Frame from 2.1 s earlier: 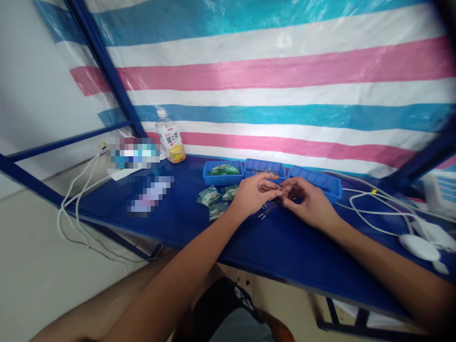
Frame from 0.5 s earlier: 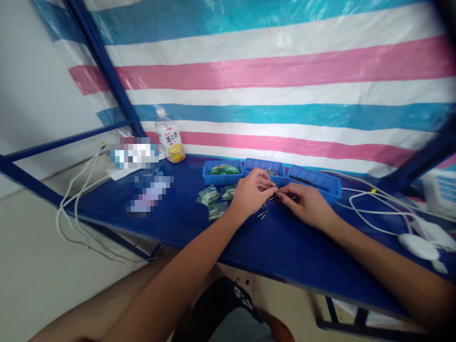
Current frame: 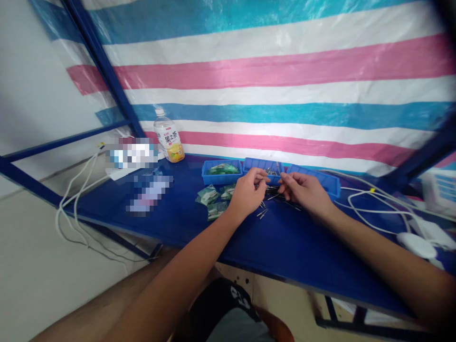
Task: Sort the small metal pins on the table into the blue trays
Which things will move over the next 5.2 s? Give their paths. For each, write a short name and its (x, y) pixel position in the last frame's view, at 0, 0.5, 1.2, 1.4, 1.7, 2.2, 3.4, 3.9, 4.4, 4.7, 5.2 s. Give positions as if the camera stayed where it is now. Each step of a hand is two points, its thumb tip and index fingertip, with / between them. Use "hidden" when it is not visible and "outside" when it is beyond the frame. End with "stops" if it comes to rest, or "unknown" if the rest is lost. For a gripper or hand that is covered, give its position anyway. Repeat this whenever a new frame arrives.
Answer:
left hand: (264, 183)/(268, 177) (264, 184)/(269, 178) (266, 184)/(270, 179) (269, 186)/(274, 181) (269, 189)/(276, 183) (271, 189)/(277, 180) (274, 187)/(274, 184) (275, 190)/(271, 187) (276, 189)/(281, 184) (275, 190)/(283, 183) (271, 191)/(270, 187)
right hand: (283, 175)/(282, 188) (276, 199)/(266, 195) (282, 193)/(273, 192) (282, 193)/(272, 189) (281, 191)/(273, 184) (281, 192)/(274, 178) (279, 193)/(277, 189) (282, 193)/(279, 191) (285, 191)/(283, 183) (280, 191)/(282, 188) (279, 193)/(276, 189)

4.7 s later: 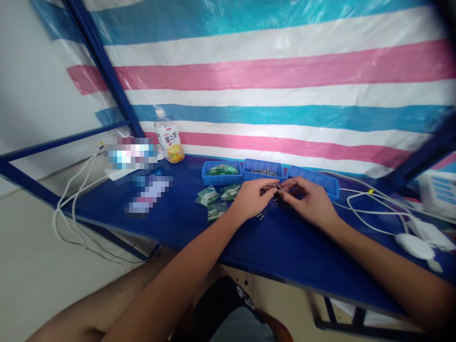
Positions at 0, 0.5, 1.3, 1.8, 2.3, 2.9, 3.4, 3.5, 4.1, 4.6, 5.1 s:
small metal pin: (279, 186) (273, 189) (279, 189) (288, 172) hidden hidden hidden hidden hidden hidden hidden
left hand: (275, 190)/(282, 184) (271, 191)/(270, 187) (278, 191)/(276, 175) (273, 203)/(276, 196) (267, 198)/(272, 196) (268, 198)/(272, 197) (268, 197)/(272, 195) (268, 197)/(272, 194) (273, 191)/(281, 185) (268, 185)/(272, 183) (269, 190)/(271, 182)
right hand: (280, 192)/(282, 188) (279, 193)/(276, 190) (279, 192)/(277, 198) (286, 179)/(282, 184) (276, 197)/(271, 195) (279, 197)/(271, 196) (280, 197)/(273, 197) (280, 197)/(273, 196) (283, 194)/(277, 191) (279, 193)/(274, 190) (283, 188)/(281, 185)

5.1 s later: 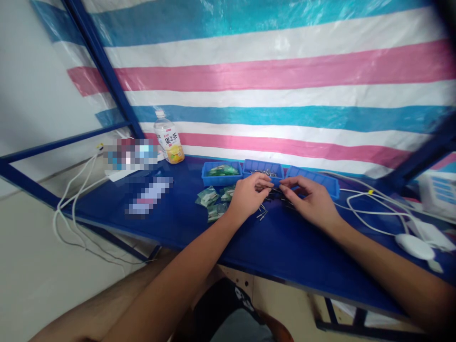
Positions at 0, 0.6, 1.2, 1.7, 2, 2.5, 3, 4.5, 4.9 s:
small metal pin: (276, 187) (278, 192) (277, 188) (275, 188) (274, 189) (275, 190) (285, 178) hidden hidden
left hand: (269, 190)/(271, 183) (275, 195)/(278, 184) (277, 193)/(282, 187) (273, 191)/(273, 183) (274, 196)/(271, 185) (274, 191)/(274, 177) (274, 199)/(274, 195) (265, 198)/(269, 196) (267, 199)/(270, 195)
right hand: (283, 189)/(281, 185) (280, 199)/(281, 196) (282, 192)/(280, 191) (280, 194)/(275, 190) (279, 195)/(274, 188) (278, 196)/(274, 198) (286, 181)/(283, 188) (283, 198)/(271, 196) (282, 196)/(274, 195)

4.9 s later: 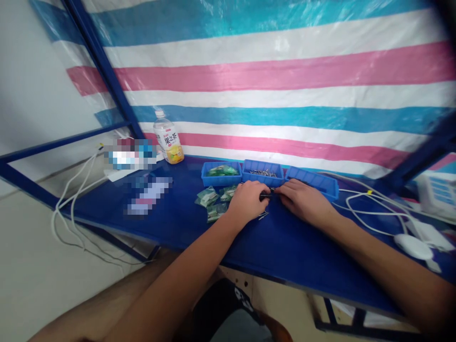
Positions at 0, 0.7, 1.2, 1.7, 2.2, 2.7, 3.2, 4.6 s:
small metal pin: hidden (278, 191) (280, 188) (277, 189) (274, 190) (278, 192) (289, 179) hidden
left hand: (267, 200)/(270, 196) (275, 193)/(279, 193) (277, 194)/(281, 185) (273, 191)/(279, 187) (274, 195)/(273, 189) (276, 193)/(278, 178) (270, 187)/(275, 180) (220, 200)/(230, 195)
right hand: (282, 197)/(274, 195) (281, 197)/(280, 195) (284, 194)/(281, 189) (279, 195)/(277, 192) (280, 194)/(277, 192) (278, 196)/(275, 196) (294, 177)/(290, 185) (285, 184)/(281, 192)

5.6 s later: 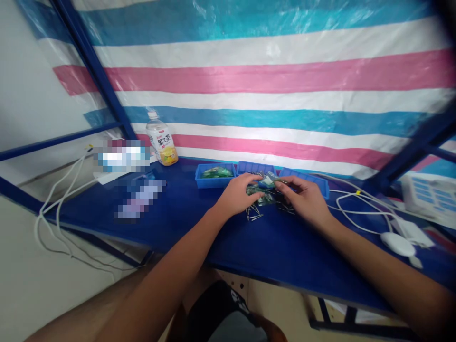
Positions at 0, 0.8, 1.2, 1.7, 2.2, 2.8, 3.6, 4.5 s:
bunch of green plastic packets: (264, 189) (264, 195) (262, 193) (263, 192) (261, 194) (260, 198) stops
left hand: (263, 194)/(265, 180) (266, 191)/(266, 183) (265, 190)/(263, 178) (264, 192)/(260, 178) (266, 191)/(269, 171) (271, 188)/(275, 182) (266, 186)/(262, 169) (262, 191)/(265, 174)
right hand: (277, 184)/(275, 183) (271, 194)/(272, 186) (270, 191)/(272, 181) (270, 190)/(271, 181) (274, 189)/(276, 181) (275, 193)/(276, 186) (271, 188)/(275, 185) (267, 192)/(271, 187)

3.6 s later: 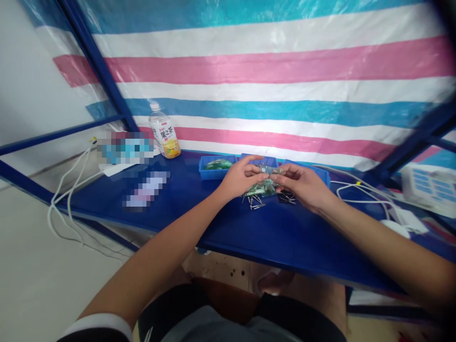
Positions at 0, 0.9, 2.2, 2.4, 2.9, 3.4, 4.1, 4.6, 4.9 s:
green plastic packet: (268, 171) (265, 173) (227, 164) (218, 163) stops
left hand: (268, 177)/(265, 160) (264, 181)/(267, 165) (221, 166)/(226, 165) (225, 162)/(227, 161) (261, 175)/(265, 166) (267, 179)/(265, 176) (265, 181)/(265, 171) (269, 179)/(271, 168) (266, 177)/(266, 166)
right hand: (273, 178)/(277, 176) (269, 182)/(272, 178) (260, 201)/(257, 198) (260, 202)/(259, 203) (268, 185)/(262, 180) (269, 181)/(272, 174) (270, 179)/(271, 176) (276, 173)/(271, 174) (272, 177)/(275, 170)

